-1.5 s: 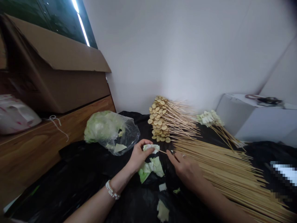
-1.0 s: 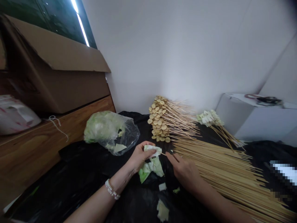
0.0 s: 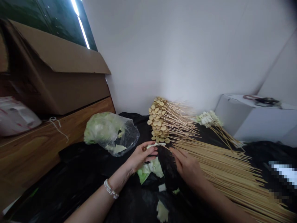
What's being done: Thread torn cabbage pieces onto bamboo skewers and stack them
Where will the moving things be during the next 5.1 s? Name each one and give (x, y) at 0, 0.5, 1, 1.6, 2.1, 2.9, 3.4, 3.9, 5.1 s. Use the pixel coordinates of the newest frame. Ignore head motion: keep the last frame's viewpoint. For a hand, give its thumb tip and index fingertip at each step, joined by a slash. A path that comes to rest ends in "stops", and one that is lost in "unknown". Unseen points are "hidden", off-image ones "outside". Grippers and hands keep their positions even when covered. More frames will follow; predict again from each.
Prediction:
whitish cabbage piece: (157, 145) (156, 146) (155, 147) (155, 148) (147, 141) (148, 147) (149, 148) (148, 148) (151, 144)
left hand: (156, 148)/(156, 143) (151, 147)/(152, 140) (152, 146)/(151, 141) (154, 149)/(153, 141) (147, 141)/(145, 137) (150, 144)/(151, 136) (150, 144)/(151, 136) (150, 145)/(150, 135) (152, 142)/(152, 150)
right hand: (175, 155)/(169, 149) (174, 157)/(168, 151) (173, 159)/(167, 152) (175, 158)/(167, 153) (180, 153)/(172, 146) (176, 157)/(168, 150) (176, 158)/(168, 151) (178, 159)/(168, 152) (178, 161)/(169, 153)

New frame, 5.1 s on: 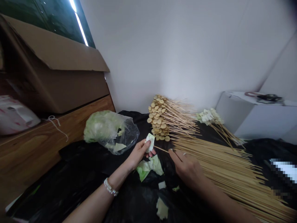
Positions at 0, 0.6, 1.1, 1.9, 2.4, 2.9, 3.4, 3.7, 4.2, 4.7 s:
right hand: (178, 159)/(169, 151) (174, 160)/(168, 154) (173, 159)/(167, 159) (174, 156)/(168, 154) (170, 158)/(168, 164) (171, 157)/(169, 163) (174, 159)/(167, 157) (168, 160)/(166, 168) (167, 159)/(166, 167) (170, 159)/(166, 162)

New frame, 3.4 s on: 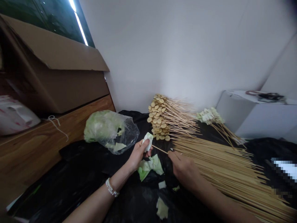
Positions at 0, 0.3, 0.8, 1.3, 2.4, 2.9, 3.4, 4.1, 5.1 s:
bamboo skewer: (164, 151) (162, 156) (162, 155) (163, 153) (161, 153) (160, 155) (172, 145) stops
whitish cabbage piece: (148, 141) (150, 142) (150, 141) (149, 141) (154, 145) (154, 146) (166, 138) stops
light green cabbage piece: (155, 162) (155, 162) (155, 162) (155, 162) (155, 162) (155, 162) (155, 162) (155, 162) (154, 141)
left hand: (150, 139)/(152, 148) (150, 140)/(152, 150) (150, 140)/(152, 150) (150, 140)/(153, 150) (154, 143)/(157, 155) (155, 146)/(158, 157) (155, 152)/(154, 152) (156, 158)/(159, 156) (153, 145)/(150, 144)
right hand: (174, 158)/(167, 157) (167, 160)/(166, 167) (167, 159)/(166, 167) (170, 158)/(166, 162) (165, 157)/(161, 161) (161, 157)/(162, 165) (172, 148)/(170, 151) stops

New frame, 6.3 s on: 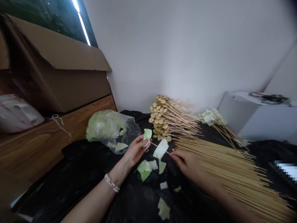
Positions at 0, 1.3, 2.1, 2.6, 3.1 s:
light green cabbage piece: (147, 136) (148, 138) (150, 138) (150, 138) (155, 142)
left hand: (148, 140)/(146, 136) (150, 141)/(149, 139) (152, 141)/(152, 144) (153, 141)/(151, 146) (154, 142)/(153, 145)

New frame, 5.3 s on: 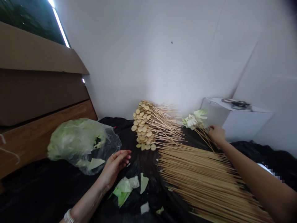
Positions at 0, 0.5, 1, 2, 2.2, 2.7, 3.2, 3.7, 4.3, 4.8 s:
bamboo skewer: hidden (207, 128) (214, 139) stops
bamboo skewer: hidden hidden hidden hidden (164, 159) (153, 162) (152, 162) (151, 163) (147, 170) (144, 176)
pale crinkled cabbage piece: (131, 183) (131, 183) (131, 183) (131, 183) (131, 183) (134, 185) (129, 169) (125, 162) (126, 167) (128, 169)
left hand: (129, 152)/(131, 153) (129, 152)/(131, 152) (128, 152)/(130, 152) (132, 155)/(134, 157) (137, 162)/(137, 167) (136, 182)/(135, 177) (134, 162)/(129, 160) (127, 153)/(127, 146) (129, 158)/(130, 148) (132, 160)/(133, 150)

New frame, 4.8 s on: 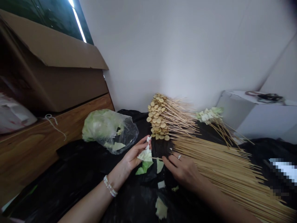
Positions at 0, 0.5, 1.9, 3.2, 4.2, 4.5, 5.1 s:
bamboo skewer: (160, 159) (162, 155) (163, 155) (164, 154) stops
pale crinkled cabbage piece: (146, 152) (150, 152) (152, 149) (155, 149) (156, 148) (157, 148) (153, 145)
left hand: (149, 145)/(149, 137) (151, 145)/(152, 139) (156, 149)/(155, 138) (157, 153)/(152, 138) (156, 147)/(153, 146) (156, 147)/(153, 145) (151, 145)/(149, 144)
right hand: (169, 163)/(162, 158) (171, 160)/(165, 154) (171, 159)/(166, 154) (171, 159)/(167, 154) (172, 157)/(168, 157) (171, 158)/(167, 160) (171, 156)/(168, 157)

